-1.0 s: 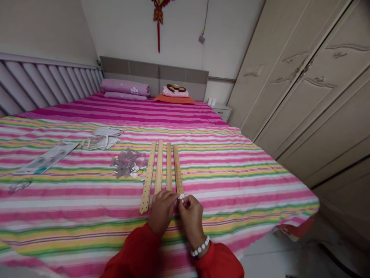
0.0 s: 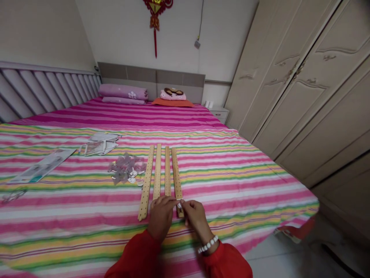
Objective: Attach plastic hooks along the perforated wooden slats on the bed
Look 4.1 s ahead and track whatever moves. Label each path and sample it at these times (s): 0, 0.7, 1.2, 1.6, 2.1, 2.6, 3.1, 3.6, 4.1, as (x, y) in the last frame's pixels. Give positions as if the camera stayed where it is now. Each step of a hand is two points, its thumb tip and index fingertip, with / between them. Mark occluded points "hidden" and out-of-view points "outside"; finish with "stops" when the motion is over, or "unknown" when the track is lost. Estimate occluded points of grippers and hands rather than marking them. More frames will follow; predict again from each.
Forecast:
white plastic hook: hidden hidden hidden hidden (137, 182) (163, 192) (180, 189) (180, 183) (178, 187)
left hand: (170, 207)/(181, 201) (179, 193)/(178, 186) (177, 192)/(179, 187) (146, 188)/(151, 184) (138, 184)/(141, 182) (166, 193)/(169, 189) (183, 189)/(179, 178) (183, 183)/(178, 181) (181, 184)/(179, 184)
right hand: (181, 197)/(184, 211) (181, 194)/(184, 203) (181, 193)/(182, 204) (184, 194)/(184, 206) (193, 195)/(191, 208) (179, 193)/(178, 189) (182, 186)/(183, 187) stops

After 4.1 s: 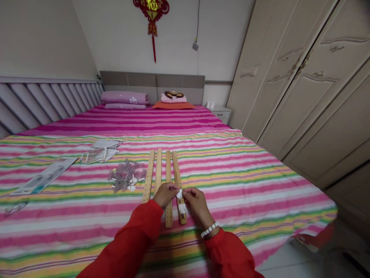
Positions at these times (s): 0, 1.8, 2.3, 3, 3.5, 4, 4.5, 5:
white plastic hook: hidden hidden hidden hidden (133, 179) (173, 179) (178, 181) (178, 182)
left hand: (182, 191)/(180, 192) (176, 200)/(181, 195) (176, 201)/(181, 195) (139, 181)/(139, 180) (137, 177)/(137, 178) (173, 178)/(170, 181) (177, 179)/(176, 178) (175, 181)/(176, 181)
right hand: (183, 192)/(184, 193) (180, 189)/(185, 193) (179, 192)/(184, 193) (182, 187)/(186, 195) (182, 186)/(186, 194) (184, 180)/(184, 182) (179, 177)/(179, 179) (180, 178)/(181, 180)

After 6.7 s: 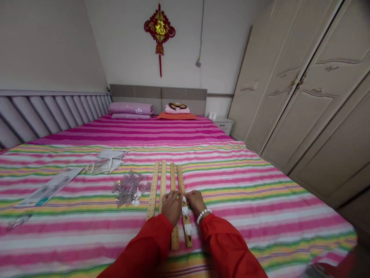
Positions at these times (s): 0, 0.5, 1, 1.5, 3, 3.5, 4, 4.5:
white plastic hook: hidden hidden (134, 197) (138, 188) (103, 205) (118, 202) (164, 184) (180, 178)
white plastic hook: hidden hidden hidden hidden (144, 193) (144, 196) (145, 199) (145, 202)
left hand: (180, 201)/(185, 196) (151, 197)/(156, 193) (137, 199)/(137, 195) (144, 190)/(140, 190) (142, 195)/(141, 192) (159, 196)/(158, 194) (180, 186)/(178, 185) (181, 184)/(179, 183)
right hand: (184, 193)/(188, 199) (186, 190)/(189, 200) (186, 191)/(190, 200) (187, 190)/(190, 200) (152, 192)/(155, 192) (165, 190)/(169, 192) (180, 184)/(180, 184) (181, 182)/(184, 184)

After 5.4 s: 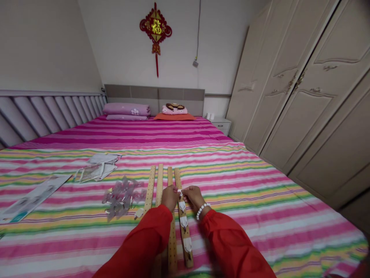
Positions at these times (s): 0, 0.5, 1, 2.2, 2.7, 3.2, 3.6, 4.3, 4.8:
perforated wooden slat: (182, 211) (182, 211) (182, 211) (182, 214) (185, 233) (186, 232) stops
white plastic hook: (180, 193) (180, 193) (180, 194) (183, 211) stops
white plastic hook: (139, 212) (139, 212) (139, 212) (139, 212) (139, 212) (140, 214) (139, 211) (172, 213) (182, 208)
left hand: (179, 193)/(179, 192) (178, 196)/(181, 193) (178, 196)/(179, 199) (185, 211)/(186, 206) (194, 234)/(194, 224) (139, 223)/(143, 213) (137, 216)/(141, 213) (173, 218)/(171, 213) (183, 209)/(181, 205)
right hand: (182, 191)/(185, 192) (181, 190)/(185, 193) (181, 191)/(185, 194) (184, 191)/(186, 203) (187, 213)/(188, 227) (192, 217)/(193, 227) (192, 217)/(194, 227) (175, 213)/(175, 214) (183, 207)/(183, 204)

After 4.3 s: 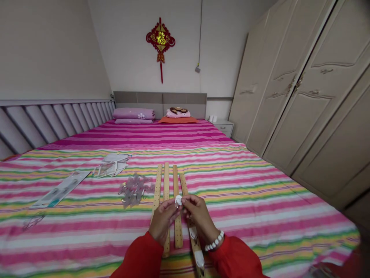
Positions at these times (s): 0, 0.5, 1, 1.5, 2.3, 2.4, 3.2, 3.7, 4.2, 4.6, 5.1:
white plastic hook: (179, 201) (187, 198) (187, 200) (187, 201) (186, 188) stops
left hand: (180, 203)/(178, 200) (187, 197)/(186, 195) (189, 203)/(190, 195) (188, 198)/(191, 195) (188, 187)/(184, 186) (186, 189)/(184, 187) (183, 191)/(185, 190) (184, 191)/(185, 194) (184, 191)/(185, 194) (158, 190)/(160, 189) (142, 192)/(141, 192)
right hand: (181, 198)/(181, 201) (188, 195)/(188, 194) (188, 199)/(185, 197) (188, 205)/(185, 198) (187, 184)/(189, 187) (186, 186)/(189, 188) (187, 188)/(191, 189) (186, 189)/(191, 191) (186, 188)/(191, 191) (189, 187)/(192, 193) (191, 190)/(193, 193)

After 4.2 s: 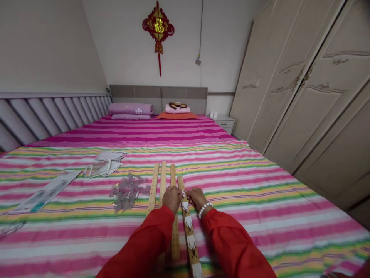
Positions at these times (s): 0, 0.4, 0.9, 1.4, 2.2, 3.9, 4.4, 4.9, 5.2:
white plastic hook: hidden hidden (136, 195) (135, 194) (166, 192) (181, 182) stops
left hand: (182, 192)/(183, 196) (153, 192)/(155, 190) (135, 194)/(135, 194) (134, 195)/(135, 194) (168, 192)/(165, 191) (179, 184)/(181, 182) (180, 185)/(182, 186) (181, 184)/(182, 185) (176, 184)/(180, 185)
right hand: (184, 190)/(189, 193) (187, 188)/(190, 195) (189, 193)/(191, 196) (187, 190)/(191, 196) (169, 189)/(170, 191) (182, 181)/(186, 182) unknown

